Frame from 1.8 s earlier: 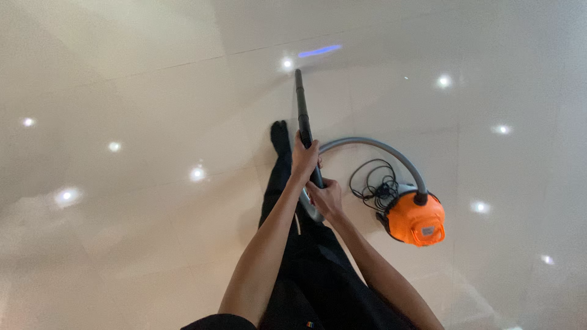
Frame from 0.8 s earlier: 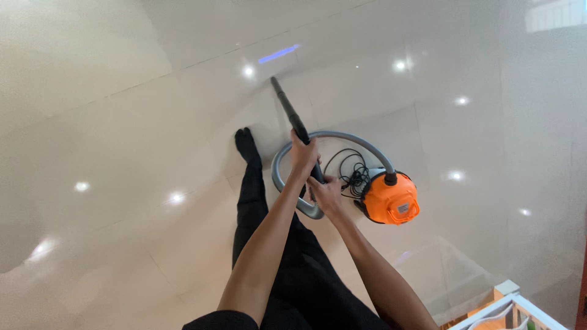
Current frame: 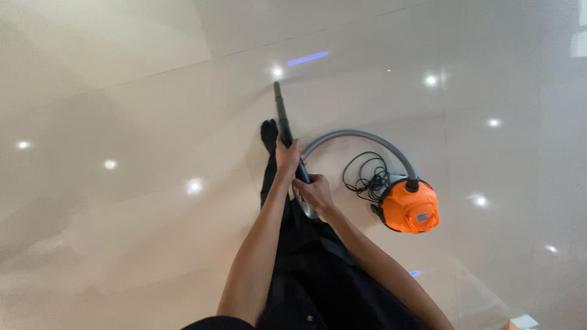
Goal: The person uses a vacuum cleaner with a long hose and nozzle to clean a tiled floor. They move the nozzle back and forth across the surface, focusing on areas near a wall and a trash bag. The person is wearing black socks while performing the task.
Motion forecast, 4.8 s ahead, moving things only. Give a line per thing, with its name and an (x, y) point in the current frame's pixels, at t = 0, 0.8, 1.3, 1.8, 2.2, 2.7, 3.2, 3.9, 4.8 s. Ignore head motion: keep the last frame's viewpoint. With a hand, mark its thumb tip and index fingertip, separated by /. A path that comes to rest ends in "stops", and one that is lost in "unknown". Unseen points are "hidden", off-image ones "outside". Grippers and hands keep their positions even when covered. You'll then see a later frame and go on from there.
black vacuum wand with grey hose: (287, 138) (293, 137) (357, 124) (287, 143) (242, 152) (315, 144) (348, 140) (331, 170) (313, 157)
left hand: (298, 142)/(283, 132) (306, 141)/(287, 132) (367, 131)/(358, 123) (297, 147)/(290, 141) (257, 153)/(248, 148) (330, 146)/(313, 137) (357, 144)/(345, 136) (327, 187)/(320, 184) (310, 171)/(309, 172)
right hand: (294, 181)/(298, 191) (308, 181)/(310, 189) (354, 168)/(356, 179) (294, 186)/(300, 197) (261, 190)/(271, 199) (323, 187)/(326, 197) (348, 180)/(348, 189) (325, 185)/(321, 184) (314, 172)/(315, 175)

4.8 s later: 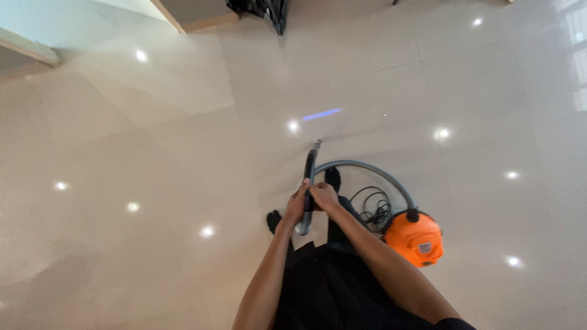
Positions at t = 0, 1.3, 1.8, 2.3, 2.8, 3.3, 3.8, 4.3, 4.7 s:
black vacuum wand with grey hose: (309, 172) (272, 191) (346, 170) (324, 180) (290, 197) (353, 179) (327, 185) (270, 203) (288, 202)
left hand: (305, 181)/(306, 187) (298, 226)/(295, 228) (358, 219)/(351, 219) (334, 225)/(333, 226) (312, 234)/(310, 237) (363, 225)/(357, 227) (333, 229)/(333, 230) (286, 241)/(286, 244) (306, 246)/(303, 246)
right hand: (309, 185)/(312, 190) (272, 192)/(275, 204) (349, 175)/(345, 187) (320, 184)/(320, 196) (288, 199)/(290, 212) (352, 181)/(349, 193) (322, 187)/(323, 200) (264, 205)/(267, 219) (288, 205)/(289, 216)

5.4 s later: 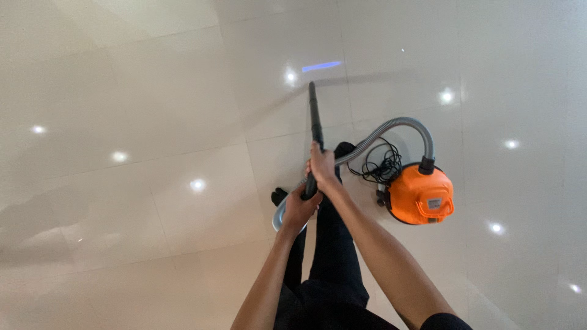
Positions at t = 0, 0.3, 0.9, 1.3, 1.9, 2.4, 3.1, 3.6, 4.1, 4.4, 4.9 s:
black vacuum wand with grey hose: (317, 138) (274, 147) (312, 141) (365, 135) (275, 161) (291, 155) (316, 146) (248, 166) (321, 152) (326, 147) (253, 165)
left hand: (319, 194)/(317, 194) (286, 201)/(287, 202) (322, 200)/(316, 199) (362, 192)/(357, 191) (293, 212)/(292, 216) (307, 212)/(299, 210) (317, 202)/(314, 204) (271, 217)/(270, 219) (328, 212)/(324, 209) (330, 204)/(327, 205) (278, 213)/(276, 217)
right hand: (313, 142)/(312, 156) (268, 153)/(270, 169) (310, 146)/(308, 159) (363, 140)/(358, 153) (273, 166)/(276, 182) (291, 162)/(292, 174) (311, 152)/(310, 165) (247, 171)/(251, 184) (320, 159)/(320, 170) (322, 154)/(321, 165) (250, 171)/(254, 184)

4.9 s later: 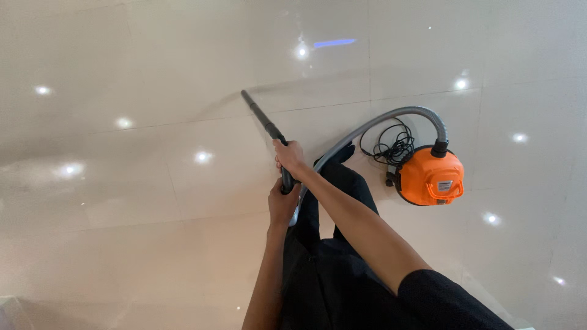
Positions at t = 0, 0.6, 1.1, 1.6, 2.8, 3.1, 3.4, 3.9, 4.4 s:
black vacuum wand with grey hose: (277, 136) (377, 121) (358, 125) (280, 139) (376, 118) (317, 131) (286, 193) (292, 236) (311, 266)
left hand: (300, 183)/(297, 187) (378, 180)/(370, 179) (356, 178)/(352, 181) (304, 186)/(301, 192) (382, 193)/(375, 196) (340, 172)/(338, 168) (305, 195)/(303, 194) (279, 222)/(291, 222) (298, 236)/(300, 240)
right hand: (274, 141)/(277, 154) (375, 129)/(372, 141) (351, 130)/(348, 142) (277, 144)/(281, 158) (377, 149)/(367, 154) (351, 175)/(338, 170) (319, 213)/(307, 227) (326, 244)/(316, 242) (362, 309)/(351, 304)

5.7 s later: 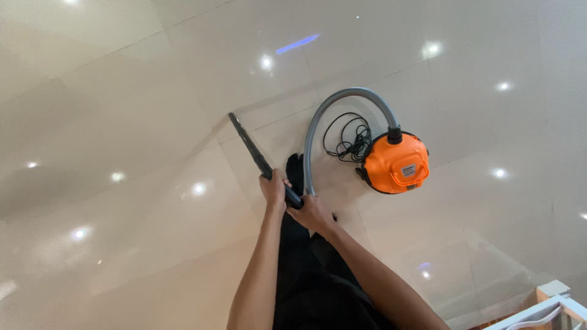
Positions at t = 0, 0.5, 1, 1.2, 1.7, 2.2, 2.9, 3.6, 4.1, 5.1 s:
black vacuum wand with grey hose: (261, 164) (303, 170) (266, 200) (305, 199) (319, 164) (328, 157) (291, 171) (289, 167) (264, 177) (281, 174)
left hand: (277, 168)/(274, 171) (322, 177)/(318, 175) (299, 207)/(289, 204) (326, 203)/(321, 203) (335, 174)/(332, 174) (339, 172)/(337, 173) (308, 178)/(305, 179) (303, 178)/(302, 182) (281, 181)/(278, 183) (295, 182)/(294, 186)
right hand: (288, 209)/(301, 211) (325, 225)/(336, 233) (316, 247)/(326, 242) (338, 250)/(344, 249) (337, 214)/(343, 218) (334, 211)/(341, 215) (315, 216)/(325, 219) (307, 219)/(318, 223) (292, 219)/(304, 219) (298, 225)/(309, 232)

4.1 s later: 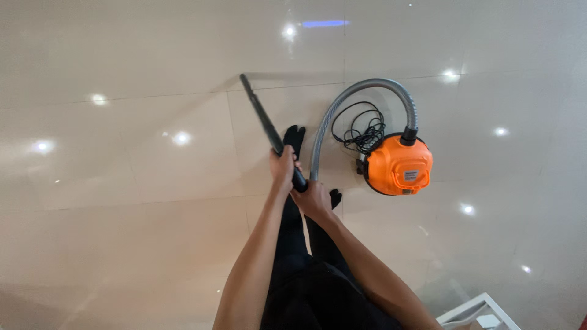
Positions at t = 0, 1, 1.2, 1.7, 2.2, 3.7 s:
black vacuum wand with grey hose: (274, 138) (293, 140) (257, 143) (317, 150) (348, 152) (258, 119)
left hand: (291, 148)/(286, 149) (305, 153)/(302, 157) (272, 149)/(270, 154) (332, 161)/(327, 160) (358, 165)/(356, 170) (247, 108)/(255, 116)
right hand: (290, 189)/(302, 193) (295, 197)/(303, 207) (272, 191)/(284, 197) (324, 200)/(332, 207) (339, 201)/(343, 216) (260, 142)/(276, 151)

